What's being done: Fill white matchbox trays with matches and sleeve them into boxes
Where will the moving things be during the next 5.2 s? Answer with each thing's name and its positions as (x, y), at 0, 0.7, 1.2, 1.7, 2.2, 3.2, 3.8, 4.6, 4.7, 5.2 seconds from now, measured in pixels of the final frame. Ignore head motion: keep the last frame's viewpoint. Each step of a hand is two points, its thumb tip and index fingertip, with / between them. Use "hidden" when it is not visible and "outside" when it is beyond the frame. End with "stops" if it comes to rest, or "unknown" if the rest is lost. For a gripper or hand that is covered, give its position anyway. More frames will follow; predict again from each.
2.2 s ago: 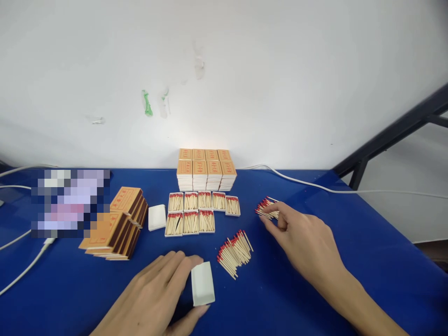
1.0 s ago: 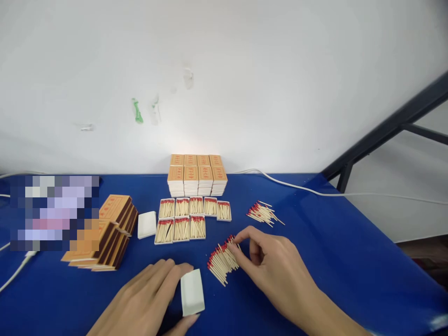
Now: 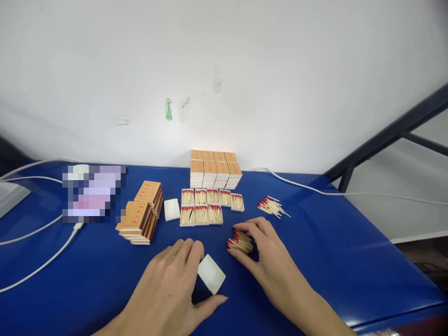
white matchbox tray: (211, 273) (219, 274) (216, 264) (216, 264) (214, 266) (215, 265) (216, 267) (212, 270) stops
large bunch of red-tipped matches: (240, 244) (239, 245) (239, 241) (249, 228) (224, 258) (212, 266) stops
single red-tipped match: hidden hidden hidden (222, 251) (222, 251) (222, 251) (222, 251) (230, 260) (230, 260) (245, 261)
left hand: (211, 291)/(202, 270) (213, 281)/(218, 271) (211, 276)/(213, 258) (211, 275)/(213, 258) (212, 274)/(211, 261) (213, 275)/(211, 265) (209, 276)/(212, 261) (208, 271)/(211, 259) (209, 272)/(212, 257) (208, 265)/(205, 265)
right hand: (233, 246)/(232, 229) (238, 244)/(239, 247) (239, 240)/(239, 244) (247, 228)/(249, 231) (228, 262)/(221, 266) (221, 263)/(214, 266) (241, 253)/(235, 248) (246, 261)/(244, 269) (246, 262)/(245, 270) (252, 261)/(244, 255)

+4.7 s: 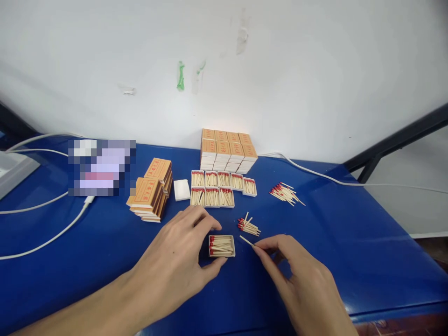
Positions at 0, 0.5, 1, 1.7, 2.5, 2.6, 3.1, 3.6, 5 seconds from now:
single red-tipped match: (247, 241) (266, 243) (269, 244) (261, 218) hidden hidden hidden hidden hidden
left hand: (220, 251)/(223, 237) (219, 245)/(216, 245) (219, 250)/(216, 258) (221, 257)/(230, 243) (221, 257)/(226, 249) (221, 257)/(225, 248) (221, 255)/(224, 248) (219, 251)/(224, 241) (219, 252)/(223, 233)
right hand: (260, 244)/(257, 252) (267, 243)/(258, 238) (268, 243)/(262, 237) (267, 226)/(256, 219) (246, 218)/(242, 222) (247, 219)/(243, 222) (246, 231)/(247, 228) (250, 228)/(249, 232) (261, 228)/(248, 230)

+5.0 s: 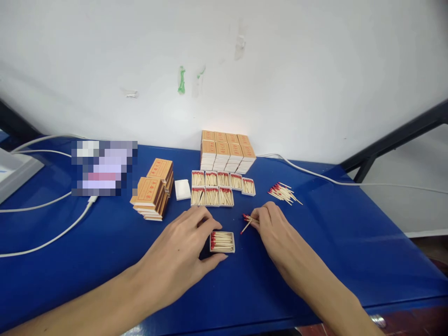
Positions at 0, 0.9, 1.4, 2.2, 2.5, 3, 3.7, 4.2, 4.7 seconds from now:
white matchbox tray: (222, 242) (220, 241) (220, 241) (230, 240) (228, 239) (225, 237) (224, 237) (222, 232) (221, 232)
small bunch of red-tipped matches: (249, 220) (222, 239) (221, 239) hidden hidden hidden hidden hidden hidden
left hand: (219, 249)/(223, 231) (219, 249)/(222, 237) (225, 247)/(219, 231) (224, 243)/(230, 248) (225, 246)/(236, 246) (222, 238)/(227, 243) (224, 242)/(230, 240) (224, 234)/(225, 241) (222, 233)/(224, 237)
right hand: (259, 226)/(247, 228) (236, 236)/(227, 248) (232, 244)/(224, 250) (235, 246)/(229, 237) (240, 245)/(231, 243) (241, 236)/(236, 240) (255, 218)/(257, 222) (259, 222)/(260, 227) (252, 228)/(253, 232)

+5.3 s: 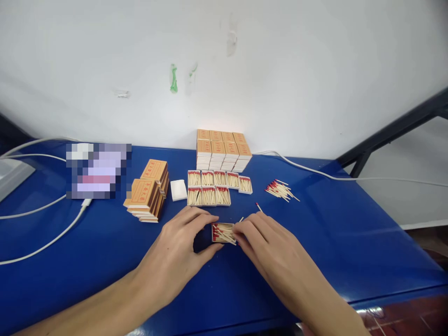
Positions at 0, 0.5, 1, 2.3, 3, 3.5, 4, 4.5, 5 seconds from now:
single red-tipped match: (260, 207) (260, 207) (260, 207) (260, 207) (261, 210) (256, 209) (238, 229) (241, 227) hidden
left hand: (216, 239)/(221, 221) (213, 237)/(224, 220) (220, 236)/(229, 227) (222, 240)/(237, 234) (218, 237)/(230, 237) (214, 241)/(230, 239) (218, 238)/(228, 222) (215, 237)/(226, 214) (214, 239)/(224, 213)
right hand: (240, 235)/(235, 237) (233, 232)/(228, 232) (229, 230)/(227, 231) (248, 236)/(243, 235) (265, 201)/(263, 205) (258, 209)/(258, 212) (242, 230)/(238, 233) (247, 229)/(245, 229) (224, 228)/(219, 232)

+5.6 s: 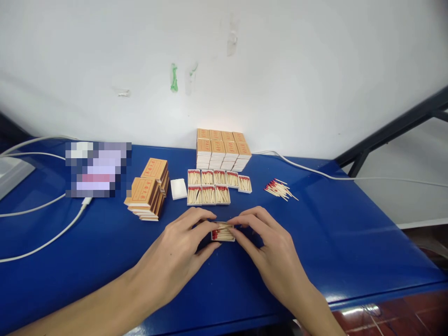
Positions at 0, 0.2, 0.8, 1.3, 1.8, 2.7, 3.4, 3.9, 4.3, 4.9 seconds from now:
white matchbox tray: (223, 232) (223, 232) (222, 232) (227, 228) (229, 232) (237, 196) stops
white matchbox tray: (178, 189) (178, 189) (178, 189) (178, 189) (178, 189) (178, 189) (178, 189) (175, 198) (182, 222) (217, 240)
left hand: (216, 237)/(225, 230) (217, 237)/(224, 232) (217, 240)/(231, 225) (213, 243)/(227, 212) (211, 238)/(227, 216) (203, 217)/(207, 214) (199, 214)/(203, 209) (172, 223)/(188, 208) (199, 231)/(202, 238) (191, 246)/(223, 230)
right hand: (235, 227)/(229, 226) (239, 225)/(232, 227) (236, 223)/(231, 227) (231, 236)/(227, 217) (229, 251)/(228, 219) (241, 204)/(239, 186) (241, 204)/(241, 184) (254, 192)/(254, 182) (256, 193)/(254, 185) (278, 186)/(288, 173)

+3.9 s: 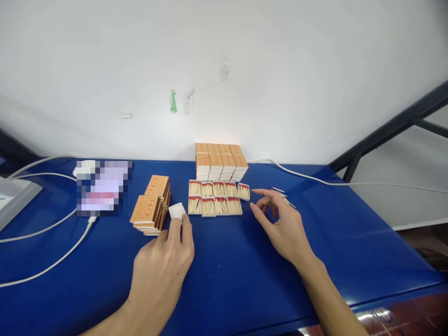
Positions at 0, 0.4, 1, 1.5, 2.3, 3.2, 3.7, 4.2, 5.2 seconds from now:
white matchbox tray: (177, 212) (185, 236) (219, 252) (223, 247) (228, 251) stops
loose pile of red-tipped matches: (282, 196) (282, 196) (277, 196) (269, 204) (266, 212) stops
few red-tipped matches: hidden hidden hidden hidden hidden (253, 231) (251, 230) (251, 233) (246, 241)
left hand: (176, 238)/(190, 221) (202, 245)/(205, 251) (195, 260)/(225, 242) (211, 256)/(224, 243) (222, 256)/(230, 245) (220, 260)/(229, 247) stops
right hand: (253, 203)/(252, 194) (255, 204)/(252, 196) (276, 196)/(284, 182) (263, 206)/(262, 200) (266, 222)/(265, 223) (258, 228)/(252, 225) (255, 228)/(256, 232) (250, 229)/(254, 231) (248, 239)/(247, 242)

